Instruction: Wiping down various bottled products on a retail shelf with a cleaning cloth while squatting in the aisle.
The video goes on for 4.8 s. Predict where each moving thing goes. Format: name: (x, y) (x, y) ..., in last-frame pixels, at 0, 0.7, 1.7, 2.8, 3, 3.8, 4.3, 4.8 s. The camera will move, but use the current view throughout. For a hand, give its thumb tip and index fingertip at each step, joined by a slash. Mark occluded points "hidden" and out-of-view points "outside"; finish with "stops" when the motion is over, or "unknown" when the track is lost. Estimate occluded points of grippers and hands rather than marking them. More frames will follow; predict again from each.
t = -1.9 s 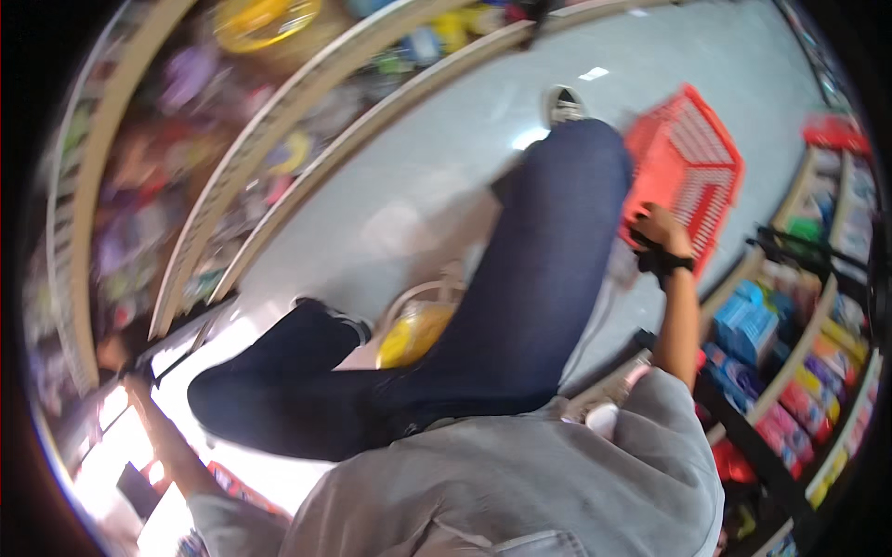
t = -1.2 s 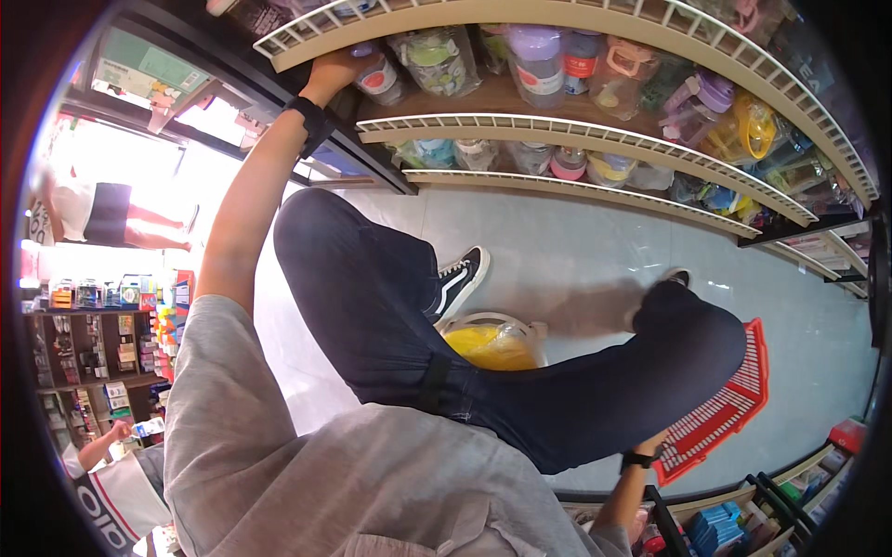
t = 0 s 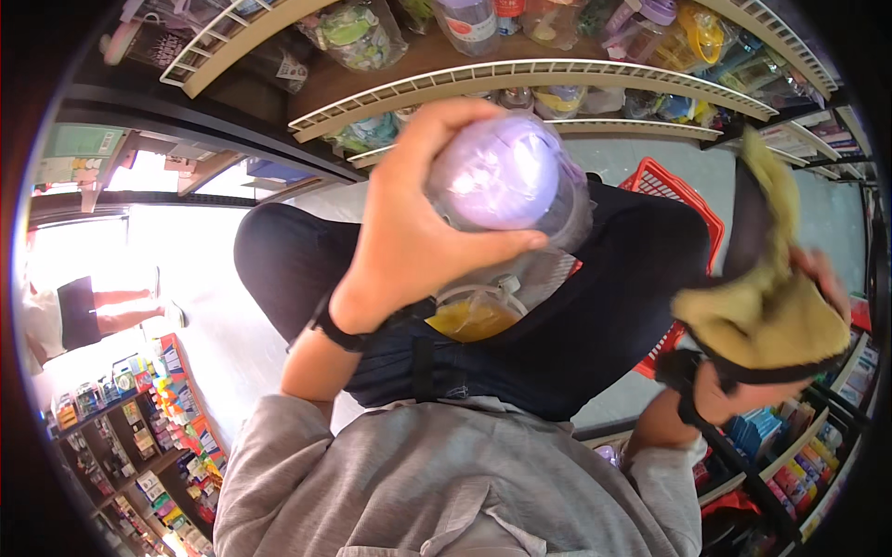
gray and yellow-green cleaning cloth: (760, 285) (436, 183) (584, 219) (741, 412) (672, 430) (658, 208) (666, 248) (475, 20)
clear bottle with purple lid and red label: (509, 181) (360, 192) (424, 166) (595, 431) (610, 413) hidden hidden hidden
left hand: (526, 226)/(497, 113) (370, 194)/(334, 149) (454, 201)/(396, 131) (534, 463)/(616, 374) (543, 412)/(624, 390) (438, 199)/(440, 147) (476, 184)/(464, 155) (449, 109)/(395, 35)
right hand: (699, 303)/(789, 242) (406, 270)/(434, 171) (632, 255)/(548, 195) (728, 448)/(816, 427) (627, 459)/(687, 389) (646, 206)/(670, 192) (693, 235)/(696, 224) (665, 104)/(615, 83)

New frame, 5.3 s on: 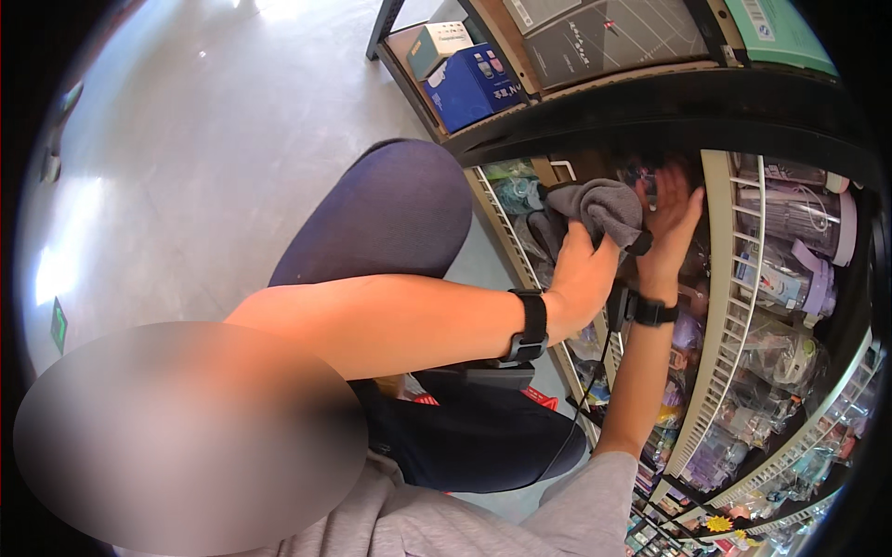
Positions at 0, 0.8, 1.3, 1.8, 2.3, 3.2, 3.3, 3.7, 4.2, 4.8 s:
gray and yellow-green cleaning cloth: (596, 212) (622, 216) (645, 280) (618, 287) (609, 328) (615, 271) (602, 294) (587, 337) (591, 360) (586, 340)
plastic-wrapped bottle with blue and white lid: hidden hidden (640, 198) (651, 325) (633, 345) (625, 342) (628, 346) (637, 345) (640, 347) (633, 277)
left hand: (616, 219)/(598, 214) (661, 242)/(622, 217) (645, 307)/(654, 270) (633, 299)/(650, 247) (609, 346)/(630, 307) (608, 290)/(612, 280) (596, 300)/(619, 292) (560, 362)/(605, 326) (581, 380)/(622, 339) (628, 311)/(636, 278)
right hand: (706, 194)/(675, 165) (624, 127)/(637, 118) (615, 263)/(623, 238) (623, 322)/(675, 313) (603, 351)/(655, 328) (642, 356)/(656, 328) (650, 360)/(659, 329) (648, 353)/(659, 334) (631, 363)/(648, 329) (606, 333)/(576, 303)

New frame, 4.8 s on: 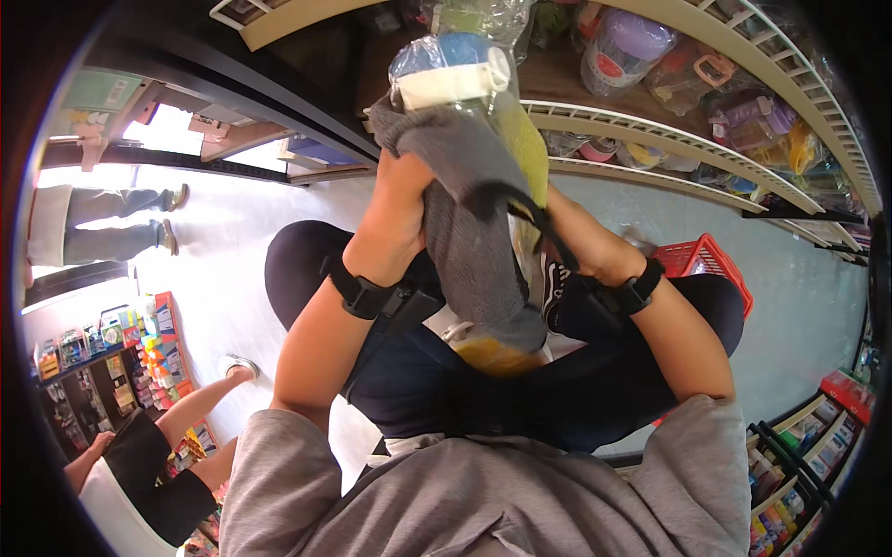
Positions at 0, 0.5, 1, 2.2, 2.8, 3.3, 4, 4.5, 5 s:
gray and yellow-green cleaning cloth: (474, 209) (505, 188) (490, 181) (509, 237) (401, 166) (445, 172) (482, 216) (482, 155) (467, 152)
plastic-wrapped bottle with blue and white lid: (453, 97) (421, 74) (432, 79) (559, 146) (729, 355) (675, 308) hidden hidden (707, 306)
left hand: (445, 143)/(450, 97) (434, 116)/(438, 80) (462, 124)/(457, 87) (520, 205)/(534, 162) (352, 146)/(355, 110) (407, 124)/(396, 92) (503, 224)/(505, 168) (411, 129)/(416, 110) (344, 23)/outside
right hand: (543, 156)/(496, 168) (582, 197)/(580, 204) (561, 211)/(518, 161) (540, 197)/(542, 127) (810, 430)/(820, 367) (671, 307)/(691, 309) (710, 310)/(743, 304) (492, 173)/(499, 150) (462, 162)/(474, 185)

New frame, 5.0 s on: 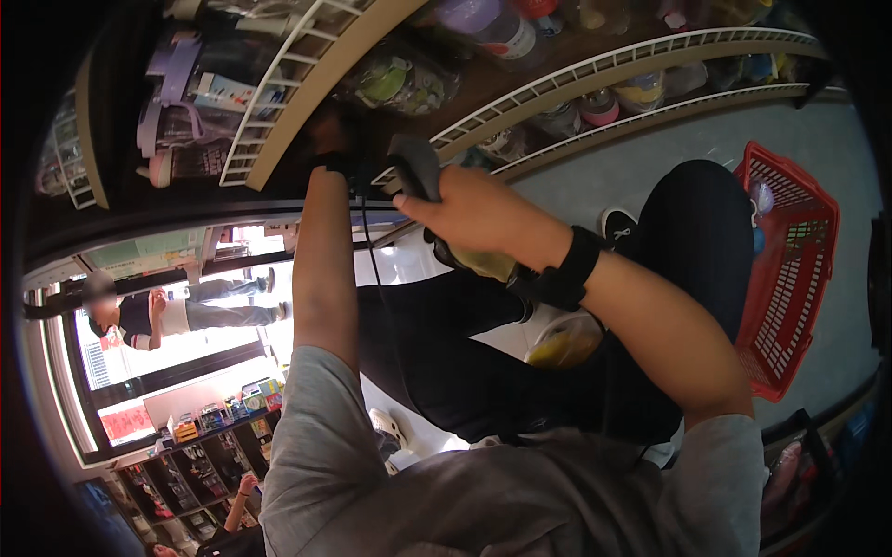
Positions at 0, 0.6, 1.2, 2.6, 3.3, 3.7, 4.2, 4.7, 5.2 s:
gray and yellow-green cleaning cloth: (425, 188) (426, 170) (454, 108) (464, 199) (499, 182) (525, 146) (516, 190) (537, 120) (781, 302)
plastic-wrapped bottle with pink lid: hidden hidden (378, 157) (417, 193) (440, 174) (431, 206) (432, 134) (443, 165) (817, 272)
left hand: (362, 113)/(351, 96) (356, 108)/(338, 97) (404, 156)/(351, 144) (410, 214)/(410, 147) (479, 237)/(451, 169) (460, 230)/(441, 168) (461, 224)/(427, 162) (474, 227)/(423, 155) (448, 277)/(395, 157)
right hand: (413, 199)/(454, 207) (407, 188)/(443, 204) (420, 99)/(437, 124) (447, 226)/(433, 176) (469, 192)/(446, 148) (526, 93)/(503, 87) (510, 113)/(502, 104) (520, 84)/(505, 69) unknown

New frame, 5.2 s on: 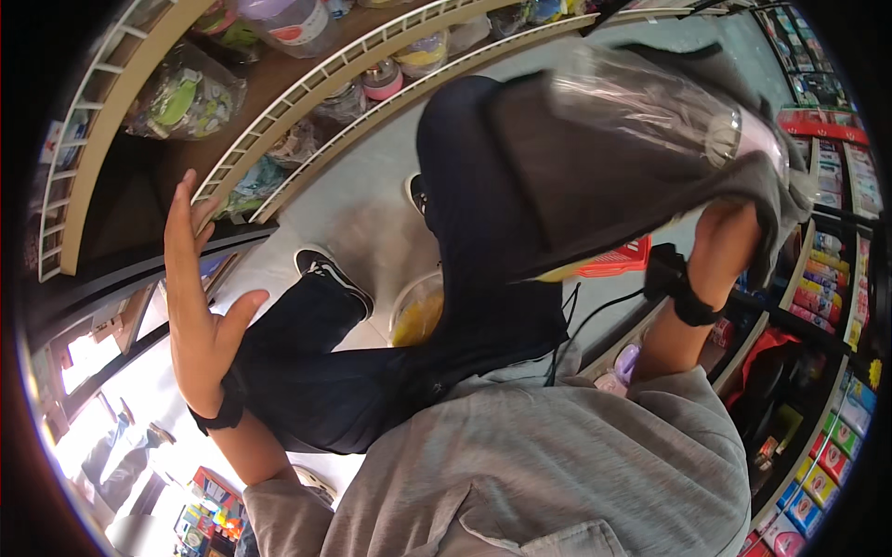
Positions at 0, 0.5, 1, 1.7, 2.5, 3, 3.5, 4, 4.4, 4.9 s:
gray and yellow-green cleaning cloth: (613, 174) (619, 151) (597, 137) (695, 147) (285, 292) (299, 297) (299, 292) (283, 285) (271, 219) (268, 221)
plastic-wrapped bottle with pink lid: (669, 114) (601, 145) (580, 126) stops
plastic-wrapped bottle with yellow lid: hidden hidden hidden hidden hidden hidden hidden hidden (137, 257) (225, 242)
left hand: (278, 302)/(175, 184) (286, 277)/(268, 210) (293, 275)/(275, 216) (302, 258)/(280, 202) (108, 155)/(104, 145) (100, 146)/(91, 138) (96, 142)/(85, 133) (103, 175)/(89, 174) (141, 270)/(110, 295) (270, 251)/(207, 204)
right hand: (756, 183)/(753, 156) (608, 133)/(614, 129) (589, 138)/(586, 131) (677, 148)/(679, 130) (313, 305)/(303, 292) (316, 329)/(318, 327) (312, 325)/(314, 319) (301, 309)/(298, 297) (282, 263)/(251, 229) (266, 265)/(225, 217)

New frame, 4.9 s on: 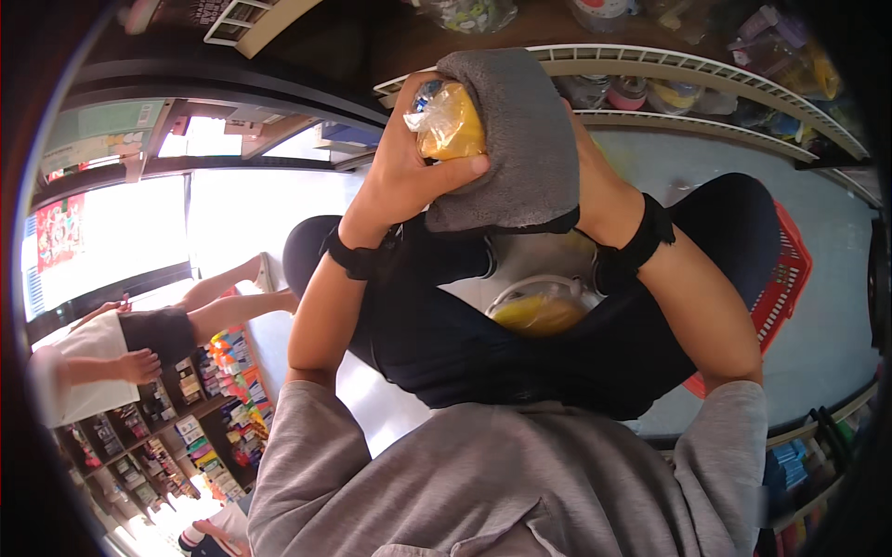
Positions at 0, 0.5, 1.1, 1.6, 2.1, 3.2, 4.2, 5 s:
gray and yellow-green cleaning cloth: (513, 142) (533, 154) (556, 149) (598, 111) (622, 58) (678, 192) (736, 304) (827, 335)
plastic-wrapped bottle with yellow lid: (452, 128) (430, 132) (517, 70) (550, 63) (544, 77) (562, 148) hidden hidden
left hand: (491, 168)/(452, 84) (436, 188)/(428, 76) (520, 194)/(478, 68) (517, 180)/(466, 63) (496, 170)/(457, 93) (455, 190)/(466, 120) (504, 203)/(531, 153) (540, 215)/(548, 161)
right hand: (484, 177)/(470, 108) (505, 198)/(494, 111) (542, 108)/(543, 47) (609, 60)/(593, 46) (599, 77)/(592, 40) (624, 202)/(617, 159) (743, 296)/(751, 296) (825, 394)/(836, 378)

